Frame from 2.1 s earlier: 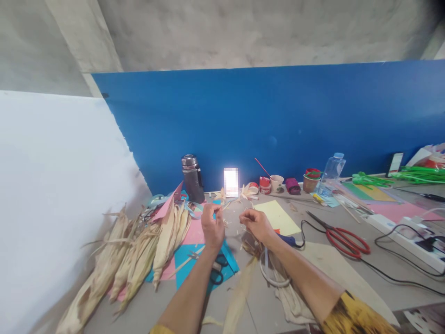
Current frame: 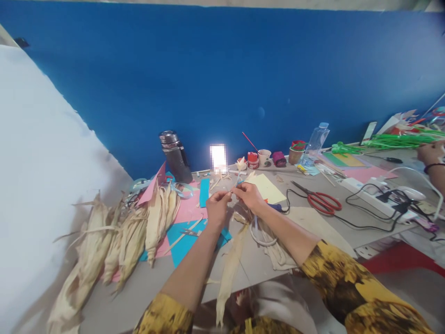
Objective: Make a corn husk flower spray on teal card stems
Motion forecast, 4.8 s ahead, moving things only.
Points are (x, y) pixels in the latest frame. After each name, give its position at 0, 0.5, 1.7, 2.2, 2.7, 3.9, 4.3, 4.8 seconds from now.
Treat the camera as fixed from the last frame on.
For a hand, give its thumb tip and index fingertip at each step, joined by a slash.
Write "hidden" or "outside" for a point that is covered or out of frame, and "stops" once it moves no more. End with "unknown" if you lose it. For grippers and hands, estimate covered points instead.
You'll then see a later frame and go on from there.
teal card strip: (226, 234) (226, 234) (214, 222) (220, 202) (222, 198) (227, 196) (226, 201) (201, 184)
single corn husk flower: (218, 180) (200, 172) (187, 177) (188, 177) (199, 176) (212, 185) (213, 184) (192, 174)
corn husk flower spray with teal stem: (236, 180) (231, 185) (228, 188) stops
left hand: (231, 193)/(230, 195) (217, 187)/(214, 188) (202, 194)/(199, 194) (206, 195)/(202, 195) (215, 195)/(211, 196) (220, 198)/(212, 198) (222, 200)/(218, 200) (204, 193)/(199, 196)
right hand: (233, 189)/(235, 193) (231, 195)/(234, 199) (210, 235)/(220, 226) (224, 202)/(228, 204) (224, 204)/(226, 207) (223, 200)/(222, 202) (223, 203)/(220, 203) (223, 222)/(214, 225)

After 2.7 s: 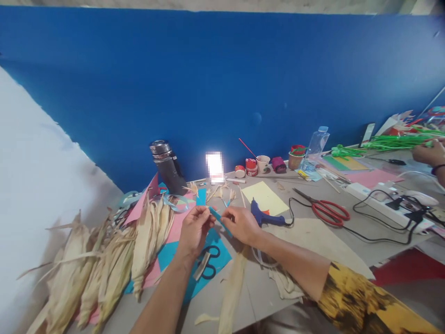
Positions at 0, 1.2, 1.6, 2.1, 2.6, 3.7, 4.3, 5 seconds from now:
teal card strip: (218, 218) (224, 219) (223, 223) (193, 203) (199, 210) (200, 211) (200, 212) (209, 218)
single corn husk flower: (193, 189) (208, 198) (208, 197) (185, 187) (177, 186) (179, 186) (180, 187) (192, 189)
left hand: (212, 210)/(207, 212) (216, 214)/(209, 214) (219, 216)/(215, 216) (199, 208)/(194, 211) (194, 206)/(189, 208) (196, 206)/(189, 209) (197, 207)/(190, 211) (206, 211)/(200, 214)
right hand: (222, 219)/(224, 223) (220, 216)/(220, 217) (221, 219)/(217, 219) (222, 241)/(212, 245) (216, 242)/(213, 252) (212, 240)/(216, 251) (214, 248)/(218, 255) (225, 211)/(228, 217)

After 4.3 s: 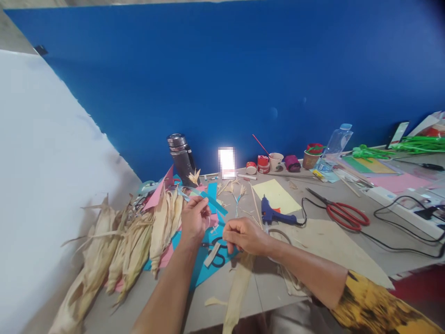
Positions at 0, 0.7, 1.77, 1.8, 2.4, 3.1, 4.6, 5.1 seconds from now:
teal card strip: (214, 203) (222, 209) (236, 219) (236, 218) (232, 212) (233, 214) (234, 218) (233, 221)
blue hot glue gun: (275, 215) (275, 215) (275, 215) (275, 215) (273, 214) (273, 210) (258, 226) (267, 209)
single corn husk flower: (195, 179) (206, 181) (216, 196) (216, 196) (213, 198) stops
left hand: (210, 199)/(204, 202) (219, 203)/(213, 205) (234, 210)/(232, 210) (235, 210)/(232, 210) (235, 216)/(233, 212) (234, 216)/(231, 219) stops
right hand: (225, 238)/(229, 245) (237, 205)/(240, 211) (235, 211)/(240, 217) (236, 212)/(239, 217) (280, 224)/(278, 205) (278, 220)/(274, 213) (259, 235)/(268, 231) (265, 220)/(274, 219)

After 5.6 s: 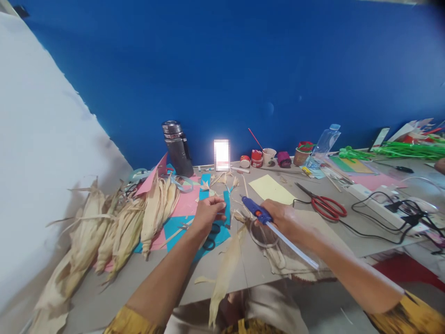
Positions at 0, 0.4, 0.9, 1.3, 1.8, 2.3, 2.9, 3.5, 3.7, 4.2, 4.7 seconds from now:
teal card strip: (227, 209) (230, 210) (229, 208) (228, 209) (226, 207) (226, 205) (219, 194) (228, 206) (234, 196) (237, 197) (235, 199)
blue hot glue gun: (257, 211) (246, 214) (249, 217) (249, 218) (254, 227) (266, 204) (275, 204) (281, 204) stops
single corn husk flower: (205, 186) (205, 187) (205, 188) (205, 187) (206, 188) (206, 186) (204, 185) (205, 186) (205, 187) (213, 184) (221, 181)
left hand: (227, 204)/(224, 204) (229, 206)/(226, 207) (227, 205)/(225, 206) (226, 206)/(225, 207) (224, 204)/(223, 205) (224, 203)/(221, 204) (217, 195)/(212, 196) (225, 203)/(223, 205) (212, 198)/(213, 202) (217, 194)/(214, 193) (225, 193)/(221, 196)
right hand: (257, 220)/(263, 217) (247, 223)/(251, 218) (251, 230)/(257, 225) (252, 232)/(260, 229) (255, 236)/(264, 234) (266, 215)/(272, 215) (255, 194)/(253, 197) (228, 199)/(230, 202) (236, 191)/(237, 195) (240, 191)/(240, 196) (235, 195)/(234, 195)

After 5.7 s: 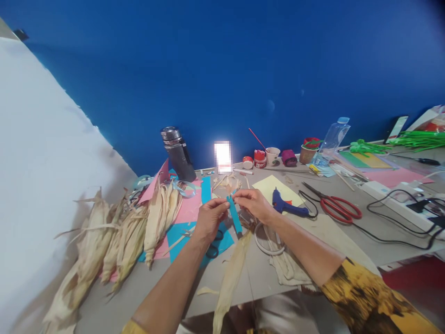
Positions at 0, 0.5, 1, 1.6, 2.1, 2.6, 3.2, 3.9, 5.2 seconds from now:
teal card strip: (235, 214) (230, 216) (235, 215) (231, 216) (232, 221) (233, 215) (230, 207) (234, 212) (228, 209)
single corn husk flower: (233, 189) (233, 189) (237, 188) (234, 189) (232, 195) (224, 194) (223, 195) (218, 197) (216, 196)
left hand: (230, 203)/(226, 203) (227, 205)/(228, 204) (233, 206)/(236, 202) (231, 204)/(228, 205) (230, 206)/(230, 205) (229, 207)/(225, 203) (227, 208)/(225, 206) (227, 209)/(225, 207) (224, 208)/(222, 202)
right hand: (236, 200)/(232, 201) (234, 202)/(231, 206) (236, 197)/(237, 203) (234, 201)/(235, 206) (234, 204)/(234, 211) (230, 213)/(227, 208) (231, 211)/(231, 212) (228, 215)/(231, 217) (231, 211)/(229, 212)

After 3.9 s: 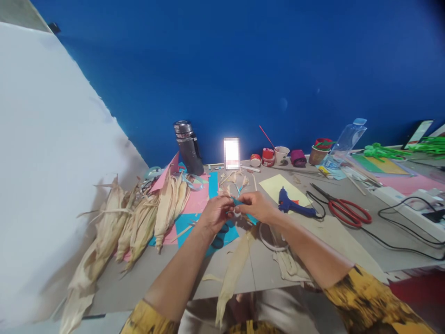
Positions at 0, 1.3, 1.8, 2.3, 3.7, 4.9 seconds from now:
teal card strip: (241, 206) (234, 203) (234, 201) (235, 201) (232, 200) (230, 206)
left hand: (234, 202)/(232, 201) (231, 201)/(229, 196) (234, 200)/(230, 198) (236, 201)/(235, 201) (230, 196)/(228, 199) (227, 191)/(220, 198)

